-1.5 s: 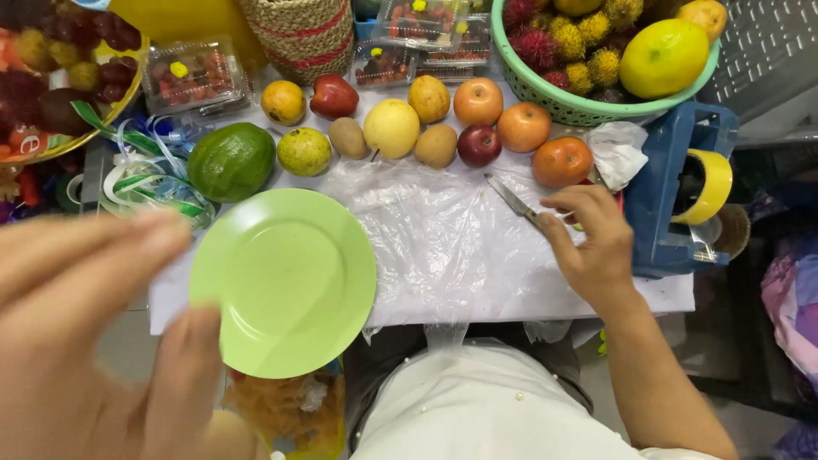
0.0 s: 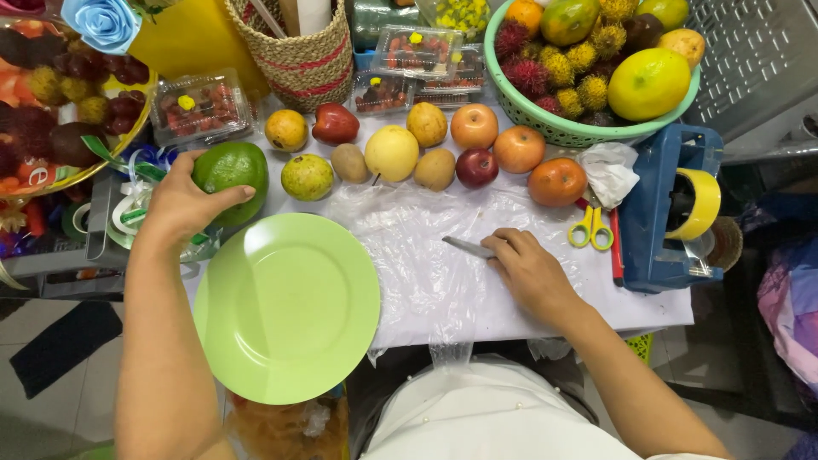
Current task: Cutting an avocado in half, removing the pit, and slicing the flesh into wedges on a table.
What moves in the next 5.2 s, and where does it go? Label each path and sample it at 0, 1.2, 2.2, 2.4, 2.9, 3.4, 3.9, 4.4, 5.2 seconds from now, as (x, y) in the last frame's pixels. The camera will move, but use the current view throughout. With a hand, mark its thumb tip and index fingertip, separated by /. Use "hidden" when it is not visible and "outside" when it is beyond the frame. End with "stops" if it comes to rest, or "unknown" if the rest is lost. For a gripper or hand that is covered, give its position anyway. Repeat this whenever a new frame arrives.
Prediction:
green avocado: (231, 181) (454, 238) (447, 244) (449, 246) (442, 241) (448, 240) (446, 242) stops
small knife: (483, 252) (493, 207) (483, 245) (487, 234) (480, 229) (477, 240) (471, 240) (465, 236) (471, 242)
light green plate: (286, 308) (286, 308) (286, 308) (276, 303) (259, 289) stops
left hand: (249, 188)/(207, 155) (477, 272)/(421, 199) (474, 277)/(424, 211) (471, 282)/(430, 212) (463, 281)/(427, 205) (470, 273)/(420, 202) (477, 273)/(413, 216) (473, 270)/(409, 217) (467, 269)/(400, 214)
right hand: (493, 262)/(486, 243) (501, 229)/(487, 218) (497, 256)/(490, 249) (495, 247)/(490, 243) (484, 247)/(484, 238) (491, 252)/(490, 244) (490, 251)/(499, 252) (493, 252)/(504, 253) (493, 258)/(495, 263)

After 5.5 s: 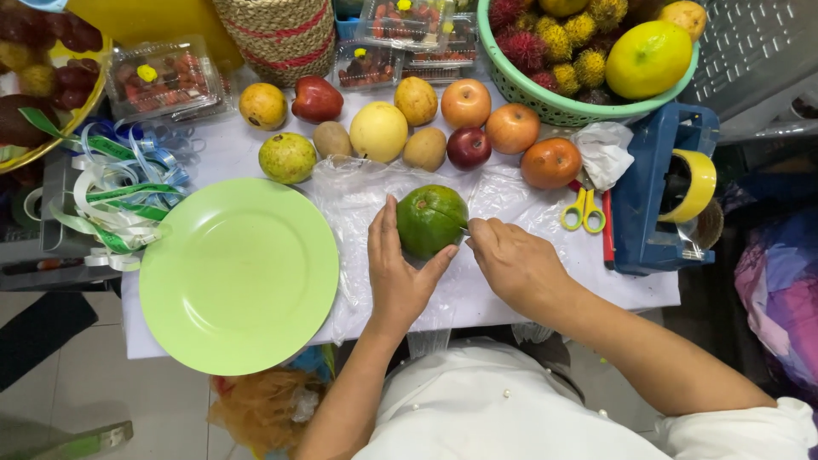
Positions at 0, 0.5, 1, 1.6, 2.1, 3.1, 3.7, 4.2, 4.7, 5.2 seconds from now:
green avocado: (432, 221) (425, 214) (418, 208) (432, 218) (432, 215) (413, 209) (412, 208) (411, 209) (429, 212) (452, 226)
small knife: (465, 230) (459, 231) (453, 228) (466, 232) (466, 238) (454, 237) (455, 241) (478, 262) (474, 207) (499, 200)
left hand: (455, 248)/(386, 195) (441, 234)/(379, 182) (431, 223)/(372, 172) (437, 220)/(392, 188) (436, 215)/(394, 176) (400, 193)/(371, 172) (393, 188)/(367, 172) (391, 195)/(363, 174) (408, 207)/(393, 173) (460, 262)/(451, 190)
right hand: (477, 241)/(482, 245) (465, 238)/(474, 241) (455, 238)/(461, 231) (472, 242)/(487, 246) (470, 248)/(480, 258) (460, 249)/(464, 256) (464, 254)/(469, 264) (489, 282)/(500, 290) (479, 226)/(467, 234) (508, 213)/(498, 216)

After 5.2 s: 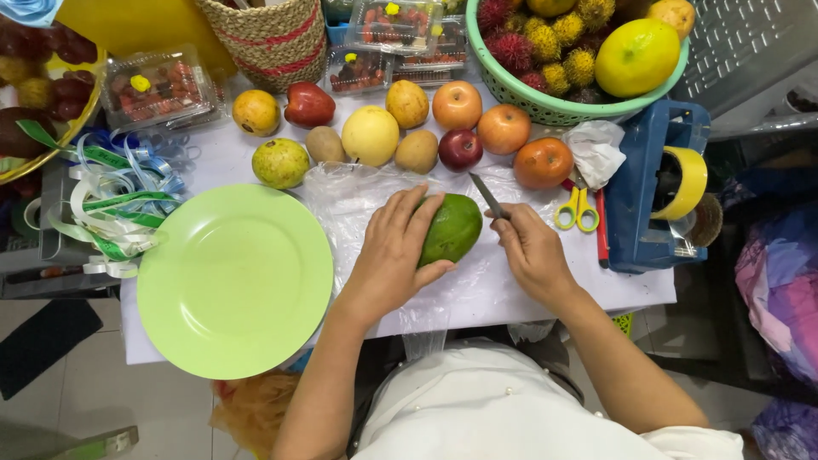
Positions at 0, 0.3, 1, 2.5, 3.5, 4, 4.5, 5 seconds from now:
green avocado: (444, 229) (436, 225) (416, 212) (403, 199) (425, 228) (417, 224) (395, 218) (414, 229)
small knife: (491, 202) (478, 194) (460, 236) (440, 215) (450, 232) (452, 239) (436, 230) (454, 238)
left hand: (453, 264)/(442, 193) (447, 277)/(433, 193) (436, 254)/(405, 172) (432, 233)/(387, 158) (465, 254)/(428, 188) (427, 222)/(399, 183) (408, 209)/(362, 175) (417, 212)/(377, 187)
right hand: (500, 214)/(490, 218) (487, 219)/(471, 207) (475, 240)/(470, 234) (445, 218)/(447, 225) (463, 248)/(472, 250) (463, 250)/(467, 256) (445, 239)/(446, 240) (466, 247)/(472, 251)

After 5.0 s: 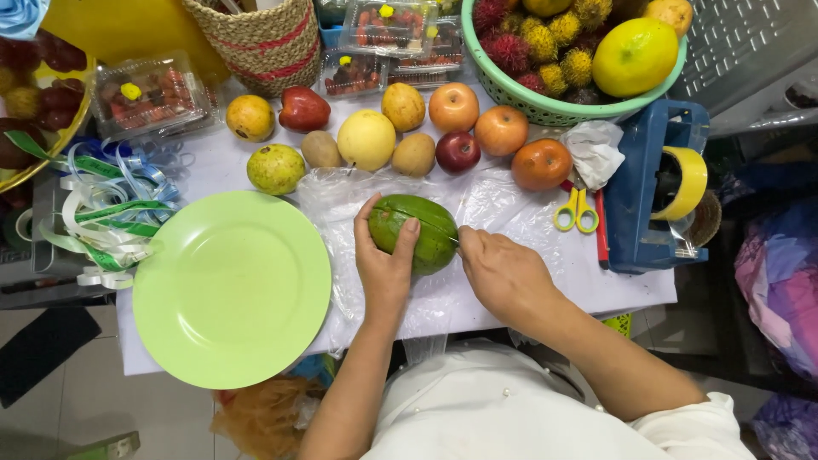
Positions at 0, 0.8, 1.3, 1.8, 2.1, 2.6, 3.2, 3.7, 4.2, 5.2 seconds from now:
green avocado: (413, 233) (398, 223) (401, 224) (393, 222) (391, 221) (396, 224) stops
small knife: (454, 240) (439, 233) (449, 246) (440, 246) (437, 244) (446, 241) (443, 200) (443, 213) (456, 262) (456, 216)
left hand: (416, 216)/(375, 190) (381, 202)/(359, 185) (383, 198)/(366, 179) (365, 200)/(354, 183) (359, 198)/(350, 183) (380, 213)/(358, 184) (401, 215)/(364, 194) (428, 231)/(367, 183) (416, 226)/(366, 188) (439, 244)/(359, 187)
right hand: (466, 250)/(473, 253) (450, 248)/(453, 249) (464, 262)/(465, 261) (451, 260)/(453, 249) (447, 266)/(448, 252) (465, 262)/(462, 251) (427, 232)/(436, 205) (456, 230)/(442, 217) (476, 279)/(467, 271) (467, 241)/(452, 228)

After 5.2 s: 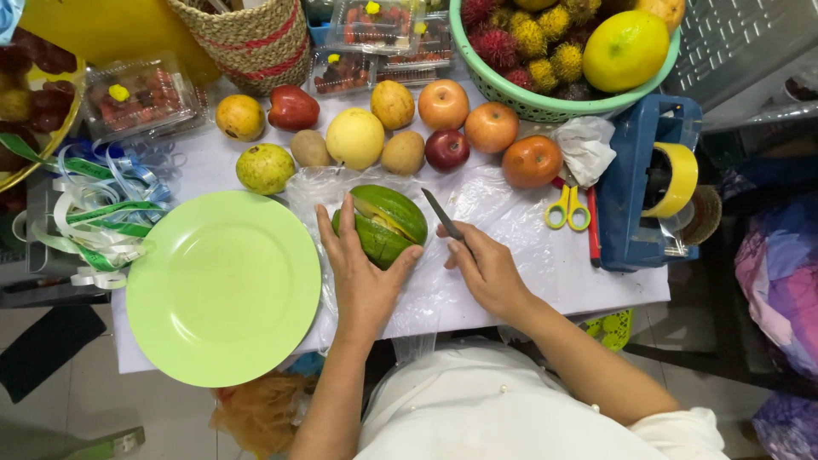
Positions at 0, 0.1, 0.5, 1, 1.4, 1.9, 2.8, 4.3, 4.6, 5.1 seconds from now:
green avocado: (382, 226) (383, 228) (387, 227) (391, 227) (384, 222) (379, 216) (381, 213) (376, 253) (380, 253) (388, 260)
small knife: (444, 217) (428, 211) (430, 203) (444, 216) (434, 240) (424, 232) (426, 233) (430, 219) (435, 237) (421, 228)
left hand: (425, 245)/(344, 190) (428, 261)/(346, 188) (419, 275)/(379, 183) (389, 276)/(409, 193) (390, 270)/(384, 180) (390, 261)/(373, 171) (390, 259)/(373, 168) (380, 258)/(314, 227) (392, 255)/(330, 228) (412, 279)/(343, 233)
right hand: (455, 242)/(440, 229) (441, 232)/(427, 218) (446, 223)/(429, 211) (460, 233)/(445, 228) (456, 256)/(444, 248) (440, 248)/(431, 241) (439, 247)/(429, 244) (446, 239)/(440, 233) (453, 254)/(441, 244) (449, 240)/(436, 227)

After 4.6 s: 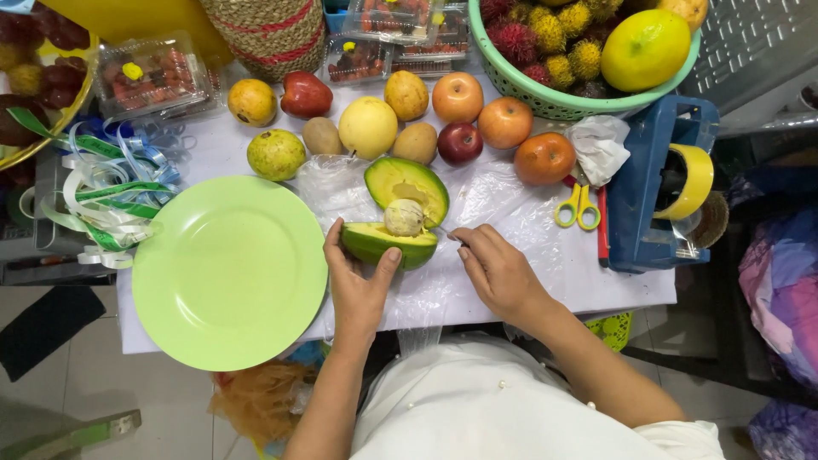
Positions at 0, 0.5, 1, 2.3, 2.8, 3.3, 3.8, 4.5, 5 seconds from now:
green avocado: (389, 244) (397, 251) (401, 262) (411, 269) (412, 269) (422, 269) (419, 270) (422, 270) (433, 267)
small knife: (445, 230) (431, 220) (417, 212) (517, 253) (488, 248) (484, 231) (470, 221) (520, 217) (548, 257)
round avocado pit: (404, 217) (410, 216) (410, 216) (463, 235) (472, 227) (503, 211) stops
left hand: (401, 246)/(339, 216) (421, 271)/(352, 222) (427, 294)/(360, 230) (429, 312)/(368, 238) (430, 313)/(370, 242) (436, 314)/(383, 240) (434, 313)/(381, 238) (434, 313)/(380, 240) (446, 310)/(395, 235)
right hand: (462, 247)/(450, 237) (459, 233)/(446, 220) (463, 209)/(452, 213) (549, 267)/(547, 267) (510, 265)/(506, 261) (506, 251)/(503, 245) (495, 233)/(488, 225) (542, 234)/(533, 220) (547, 263)/(533, 251)

